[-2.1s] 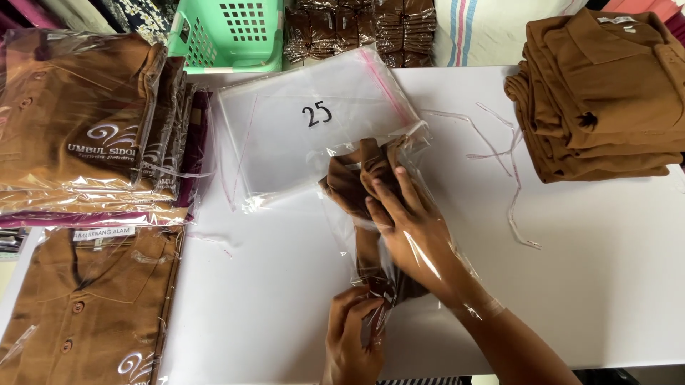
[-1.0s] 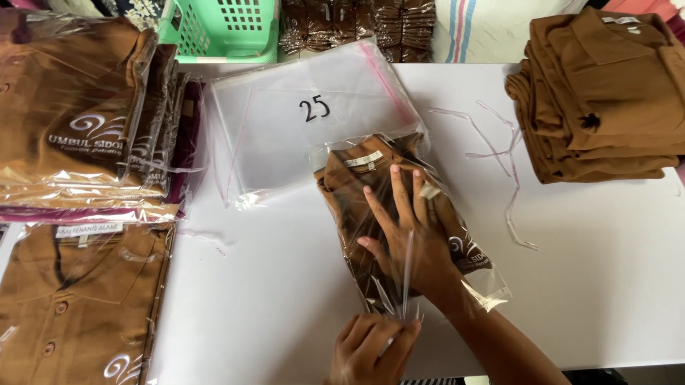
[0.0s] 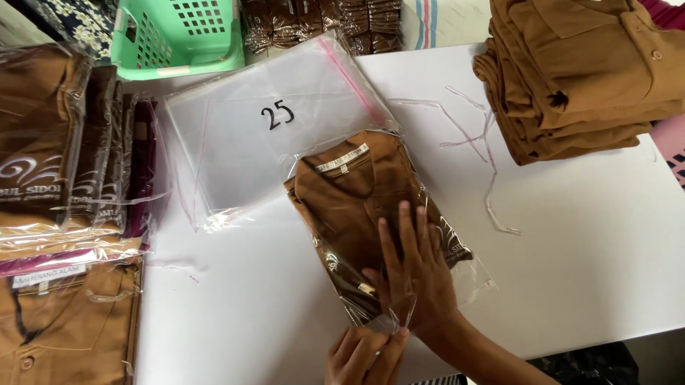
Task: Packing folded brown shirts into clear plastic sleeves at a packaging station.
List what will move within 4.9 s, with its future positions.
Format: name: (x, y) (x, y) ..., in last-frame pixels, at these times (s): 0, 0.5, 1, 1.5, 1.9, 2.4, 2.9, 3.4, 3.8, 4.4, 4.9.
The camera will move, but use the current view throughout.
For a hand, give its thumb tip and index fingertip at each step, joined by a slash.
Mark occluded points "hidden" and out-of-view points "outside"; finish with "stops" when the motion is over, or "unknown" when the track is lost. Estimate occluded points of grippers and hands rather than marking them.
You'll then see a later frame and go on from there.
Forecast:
folded brown polo shirt: (372, 219) (373, 224) (378, 229) (385, 232) (385, 233) (383, 234) (381, 235) (387, 236) (378, 236) (374, 243) (368, 241)
clear plastic sleeve: (379, 227) (381, 230) (385, 235) (387, 238) (389, 242) (387, 241) (384, 241) (390, 243) (380, 243) (376, 248) (372, 249)
left hand: (404, 333)/(404, 331) (404, 327)/(408, 325) (417, 349)/(404, 330) (342, 282)/(326, 279) (340, 269)/(325, 273) (328, 273)/(322, 264) (319, 265)/(315, 256) (324, 208)/(313, 202) (301, 197)/(301, 182) (285, 169)/(292, 171) (270, 166)/(277, 166)
right hand: (366, 268)/(381, 219) (369, 266)/(396, 210) (372, 288)/(404, 225) (443, 359)/(430, 317) (455, 236)/(454, 244) (444, 244)/(452, 243) (445, 245)/(448, 229) (437, 214)/(429, 195) (429, 202)/(429, 183) (394, 143)/(398, 146) (393, 131)/(397, 132)

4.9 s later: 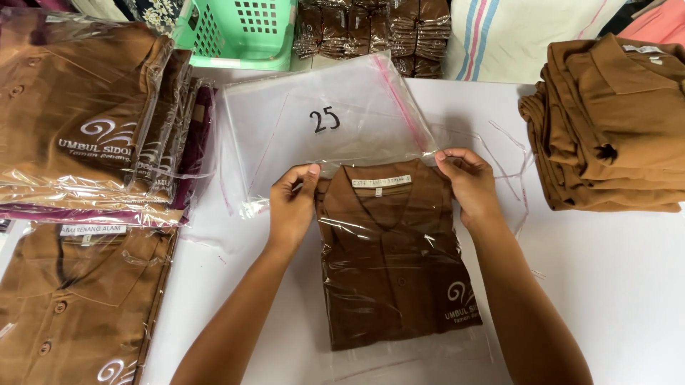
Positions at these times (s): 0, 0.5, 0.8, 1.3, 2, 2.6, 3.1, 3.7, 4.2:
folded brown polo shirt: (394, 255) (392, 251) (392, 252) (388, 292) (392, 267) (387, 279) (386, 283) (383, 274) (372, 260)
clear plastic sleeve: (396, 263) (394, 260) (393, 260) (388, 297) (393, 275) (387, 288) (386, 291) (383, 282) (372, 268)
left hand: (314, 166)/(321, 167) (328, 251)/(320, 249) (323, 262)/(315, 262) (313, 308)/(315, 301) (316, 295)/(319, 284) (335, 240)/(316, 227) (338, 216)/(340, 217) (336, 215)/(304, 189) (459, 305)/(421, 249)
right hand: (435, 153)/(438, 154) (453, 253)/(451, 252) (456, 259)/(454, 257) (467, 329)/(460, 310) (472, 303)/(468, 277) (442, 278)/(457, 242) (437, 257)/(430, 249) (424, 243)/(425, 228) (420, 224)/(446, 195)

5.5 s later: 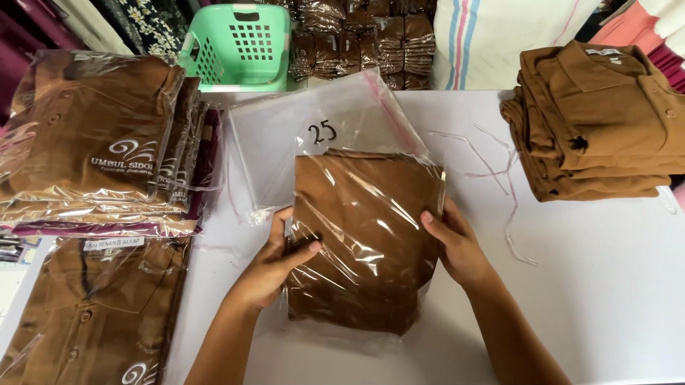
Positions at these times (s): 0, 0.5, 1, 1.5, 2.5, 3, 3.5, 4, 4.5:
folded brown polo shirt: (364, 241) (360, 254) (362, 255) (364, 252) (376, 288) (383, 291) (381, 279) (375, 267) (376, 294)
clear plastic sleeve: (364, 247) (361, 259) (362, 261) (364, 259) (376, 292) (383, 295) (382, 285) (375, 273) (376, 297)
left hand: (308, 245)/(297, 213) (304, 198)/(300, 192) (304, 171)/(309, 166) (297, 174)/(293, 163) (311, 276)/(308, 267) (308, 276)/(306, 273) (315, 291)/(314, 281) (306, 294)/(309, 286) (308, 256)/(297, 248)
right hand: (421, 210)/(415, 190) (409, 208)/(402, 199) (425, 177)/(422, 177) (432, 175)/(426, 174) (443, 303)/(442, 302) (454, 295)/(448, 278) (455, 307)/(449, 296) (462, 319)/(440, 290) (441, 282)/(437, 268)

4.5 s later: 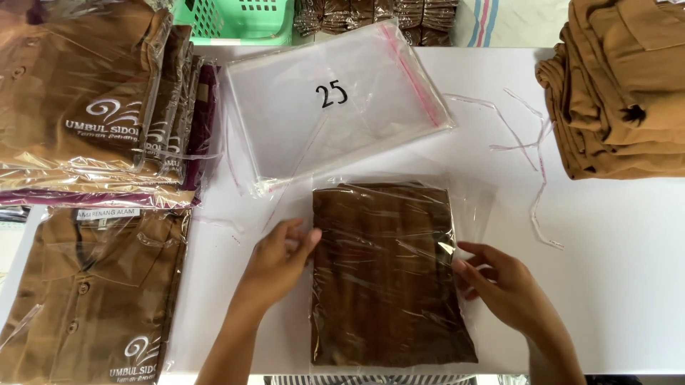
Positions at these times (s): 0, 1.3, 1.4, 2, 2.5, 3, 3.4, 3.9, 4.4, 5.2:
folded brown polo shirt: (387, 274) (389, 265) (387, 265) (388, 272) (388, 275) (388, 275) (392, 274) (457, 241) (460, 171) (451, 180)
clear plastic sleeve: (387, 277) (389, 270) (387, 270) (388, 277) (388, 279) (388, 278) (392, 279) (468, 244) (477, 170) (456, 172)
left hand: (316, 233)/(303, 222) (334, 188)/(330, 183) (328, 201)/(309, 179) (320, 288)/(312, 284) (318, 286)/(316, 277) (303, 298)/(339, 273) (314, 285)/(338, 274) (375, 253)/(383, 248) (454, 230)/(452, 208) (458, 116)/(409, 72)
right hand: (458, 264)/(454, 248) (451, 229)/(460, 205) (458, 247)/(463, 228) (467, 295)/(457, 269) (464, 300)/(456, 259) (469, 305)/(440, 288) (481, 292)/(449, 276) (499, 248)/(508, 219) (506, 205)/(496, 154) (543, 157)/(527, 117)

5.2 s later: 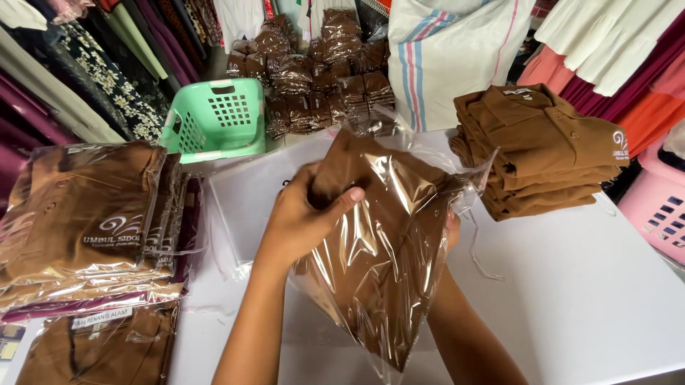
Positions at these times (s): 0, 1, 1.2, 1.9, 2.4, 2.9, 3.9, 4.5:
folded brown polo shirt: (380, 237) (362, 257) (361, 260) (358, 257) (356, 302) (357, 301) (361, 299) (362, 299)
clear plastic sleeve: (382, 231) (362, 251) (361, 253) (360, 245) (356, 289) (356, 291) (361, 290) (362, 290)
left hand: (365, 193)/(334, 169) (314, 219)/(310, 215) (299, 228)/(295, 230) (285, 226)/(281, 211) (290, 245)/(291, 236) (299, 242)/(294, 230) (399, 202)/(395, 205) (399, 198)/(393, 208)
right hand: (439, 210)/(423, 185) (415, 214)/(412, 200) (412, 198)/(410, 198) (429, 205)/(431, 191) (406, 234)/(409, 210) (403, 200)/(397, 202) (403, 205)/(399, 202) (411, 206)/(404, 202)

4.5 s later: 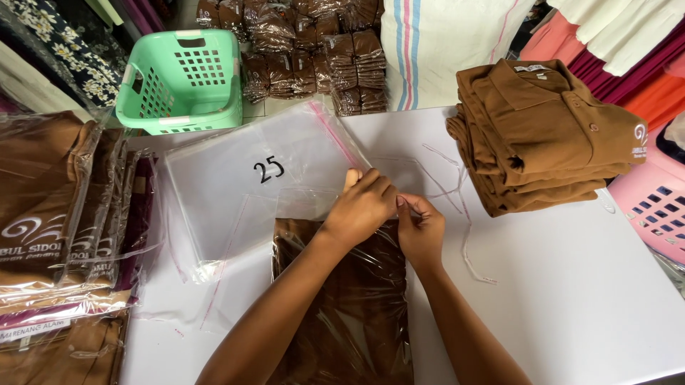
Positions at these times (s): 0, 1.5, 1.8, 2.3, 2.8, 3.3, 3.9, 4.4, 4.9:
thin peel-off adhesive liner strip: hidden (379, 190) (366, 192) (344, 188) (344, 187) (319, 182) (302, 191) (248, 174) (204, 170)
left hand: (390, 191)/(383, 202) (352, 186)/(350, 187) (330, 177)/(333, 180) (328, 166)/(333, 165) (333, 188)/(336, 182) (322, 169)/(322, 171) (292, 189)/(290, 192) (219, 165)/(220, 168) (204, 170)/(205, 160)
right hand: (403, 200)/(396, 195) (409, 197)/(404, 194) (409, 196)/(404, 194) (408, 197)/(403, 195) (410, 198)/(403, 196) (408, 198)/(402, 195) (408, 197)/(403, 194) (411, 197)/(406, 195) (420, 192)/(417, 191)

